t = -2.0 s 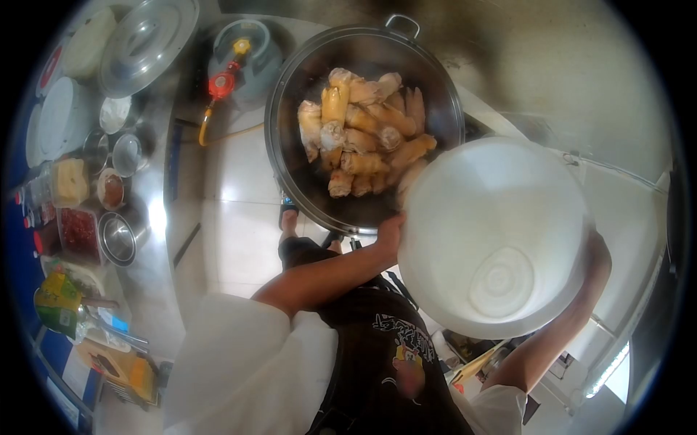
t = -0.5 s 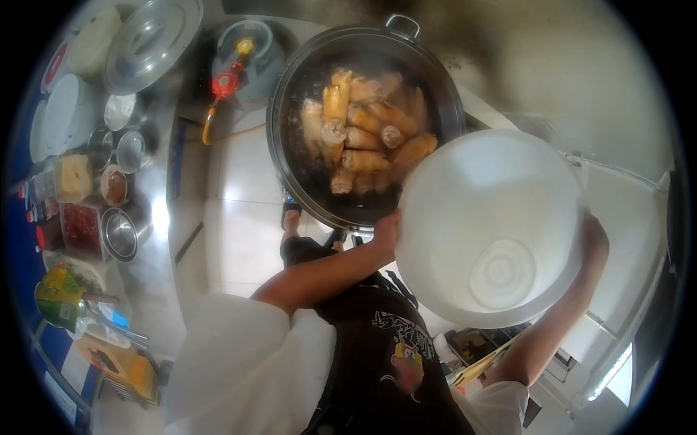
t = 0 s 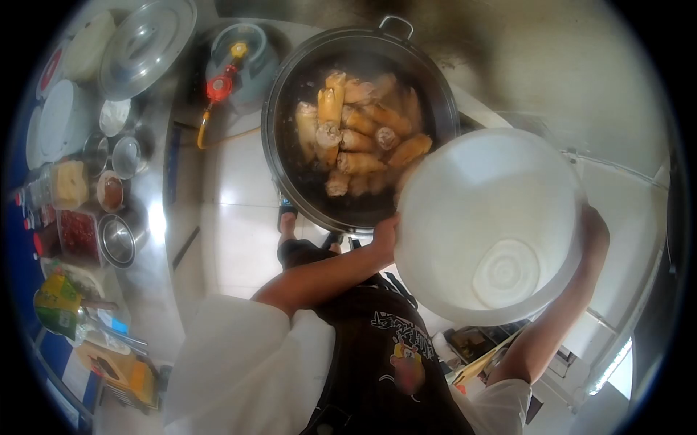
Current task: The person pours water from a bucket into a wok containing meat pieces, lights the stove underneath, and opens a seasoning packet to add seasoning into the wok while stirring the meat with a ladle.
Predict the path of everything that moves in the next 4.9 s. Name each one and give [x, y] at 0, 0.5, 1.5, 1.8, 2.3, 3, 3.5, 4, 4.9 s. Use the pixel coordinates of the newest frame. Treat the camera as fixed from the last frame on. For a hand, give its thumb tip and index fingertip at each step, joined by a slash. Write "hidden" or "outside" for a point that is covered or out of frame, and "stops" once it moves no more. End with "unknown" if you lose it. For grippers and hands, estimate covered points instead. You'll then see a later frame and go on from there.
white plastic bucket: [490, 228] [495, 225] [502, 216] [501, 206] [525, 243] [489, 364] [483, 332] [492, 290] [492, 263]
left hand: [401, 213]/[418, 216] [405, 218]/[426, 222] [414, 223]/[434, 225] [418, 224]/[436, 225] [421, 224]/[435, 224] [478, 340]/[482, 329] [461, 292]/[459, 291] [452, 259]/[445, 257] [475, 307]/[470, 307]
right hand: [589, 207]/[577, 207] [586, 191]/[581, 191] [584, 158]/[579, 162] [577, 135]/[573, 144] [597, 250]/[595, 235] [471, 386]/[473, 385] [464, 358]/[463, 358] [475, 309]/[472, 310] [484, 284]/[482, 286]

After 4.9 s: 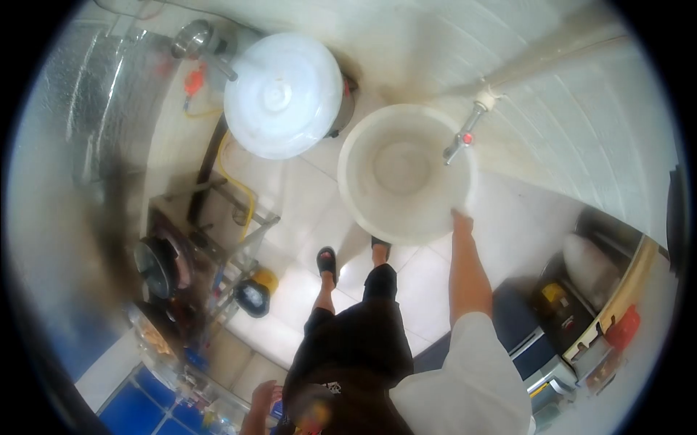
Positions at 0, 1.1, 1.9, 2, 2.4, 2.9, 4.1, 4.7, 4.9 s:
left hand: [273, 384]/[276, 381] [266, 300]/[271, 298] [257, 305]/[255, 298] [271, 330]/[272, 325] [312, 392]/[319, 392] [314, 420]/[316, 415] [323, 409]/[326, 406] outside [298, 434]/[300, 432]
right hand: [458, 207]/[465, 208] [484, 150]/[467, 137] [417, 290]/[425, 289] [414, 286]/[421, 285] [377, 301]/[380, 293] [321, 355]/[323, 346] [235, 398]/[234, 394] [234, 433]/[230, 430] [234, 431]/[228, 429]

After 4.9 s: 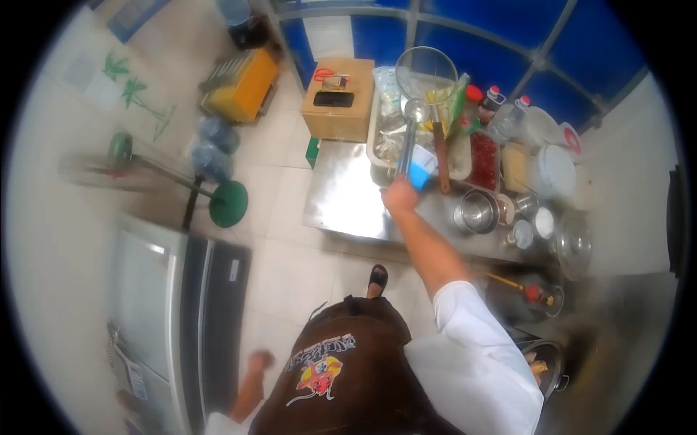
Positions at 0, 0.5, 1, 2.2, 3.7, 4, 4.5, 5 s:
long-handled metal spatula: [406, 147] [379, 127] [477, 263] outside outside outside outside outside
left hand: [270, 354]/[270, 353] [289, 335]/[290, 336] [259, 296]/[261, 295] [472, 401]/[472, 406] [470, 404]/[466, 408] [425, 367]/[419, 368] [390, 344]/[386, 344] [385, 331]/[381, 332]
right hand: [388, 189]/[404, 177] [367, 165]/[379, 154] [426, 326]/[451, 308] outside outside outside outside outside/[484, 430]

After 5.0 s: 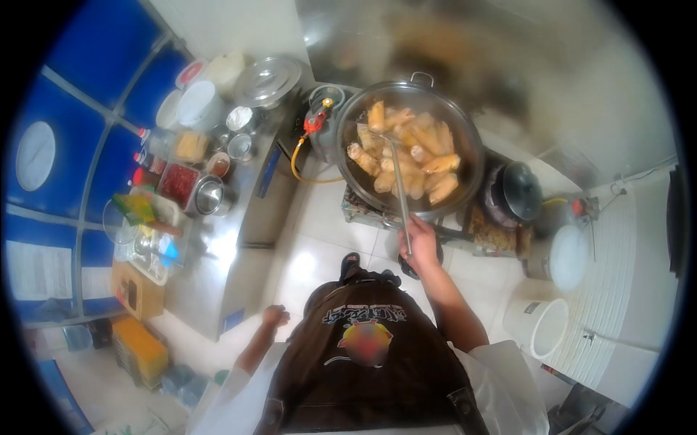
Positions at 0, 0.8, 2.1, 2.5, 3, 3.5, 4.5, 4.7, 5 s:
long-handled metal spatula: [399, 183] [432, 166] [476, 214] [465, 235] [422, 209] [397, 193] [432, 178] [427, 181] [446, 192]
left hand: [283, 306]/[286, 308] [286, 299]/[290, 299] [291, 278]/[294, 278] [296, 295]/[298, 297] [292, 284]/[295, 285] [286, 296]/[289, 298] [285, 287]/[289, 290] stops
right hand: [409, 219]/[404, 214] [440, 193]/[436, 186] [488, 251]/[481, 249] [480, 277]/[469, 270] [442, 269]/[440, 256] [423, 245]/[423, 232] [437, 228]/[442, 219] [438, 223]/[439, 217] [454, 255]/[457, 244]

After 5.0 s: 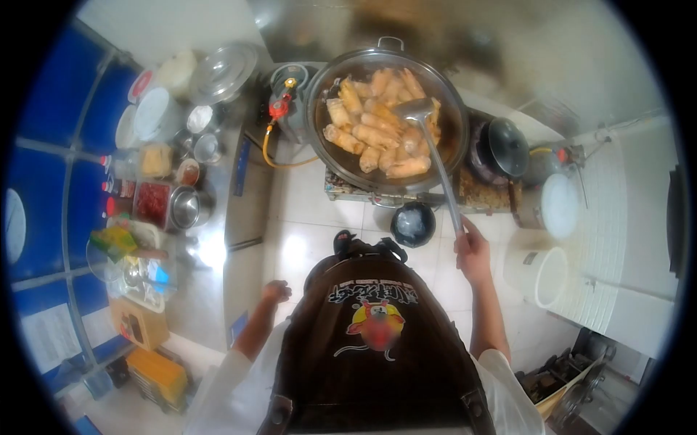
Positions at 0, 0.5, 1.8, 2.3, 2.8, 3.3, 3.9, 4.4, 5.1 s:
long-handled metal spatula: [437, 163] [448, 205] [471, 186] [414, 180] [426, 189] stops
left hand: [283, 282]/[287, 283] [281, 273]/[284, 274] [290, 297]/[291, 299] [291, 291]/[292, 292] [306, 326]/[304, 327] [278, 200]/[275, 201] [289, 84]/[292, 75] [297, 81]/[290, 81] [287, 92]/[285, 98]
right hand: [459, 233]/[459, 220] [473, 274]/[475, 258] [519, 238]/[516, 233] [433, 231]/[432, 225] [448, 253]/[443, 253] [406, 301]/[408, 303] [338, 327]/[342, 334] [312, 310]/[314, 312] [311, 291]/[313, 296]

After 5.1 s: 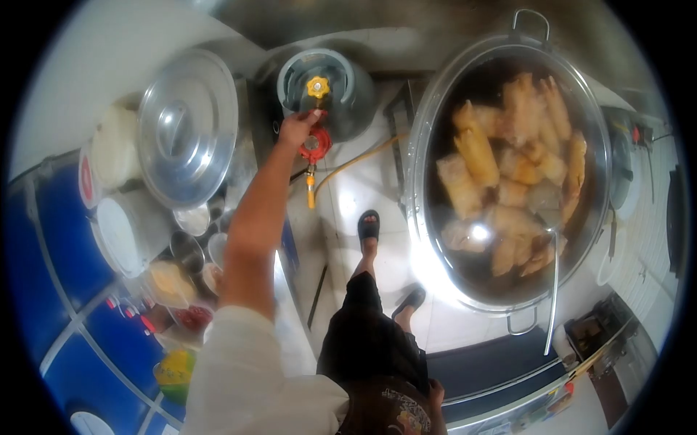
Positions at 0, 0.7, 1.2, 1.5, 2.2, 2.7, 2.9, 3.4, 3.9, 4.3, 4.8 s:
red stove valve handle: hidden hidden [485, 270] [481, 265] [474, 269] [477, 257] [478, 251] [472, 269] stops
left hand: [319, 111]/[315, 117] [345, 297]/[341, 290] [382, 414]/[379, 411] [388, 415]/[385, 413] [400, 417]/[400, 417] [406, 417]/[404, 416] stops
right hand: [426, 380]/[427, 379] [486, 286]/[481, 283] [486, 263]/[484, 271] [484, 259]/[480, 264] [474, 270]/[469, 269] [477, 256]/[470, 260] [471, 256]/[483, 258] [479, 266]/[466, 273] [475, 266]/[470, 267] [469, 268]/[468, 264] [467, 270]/[468, 265]

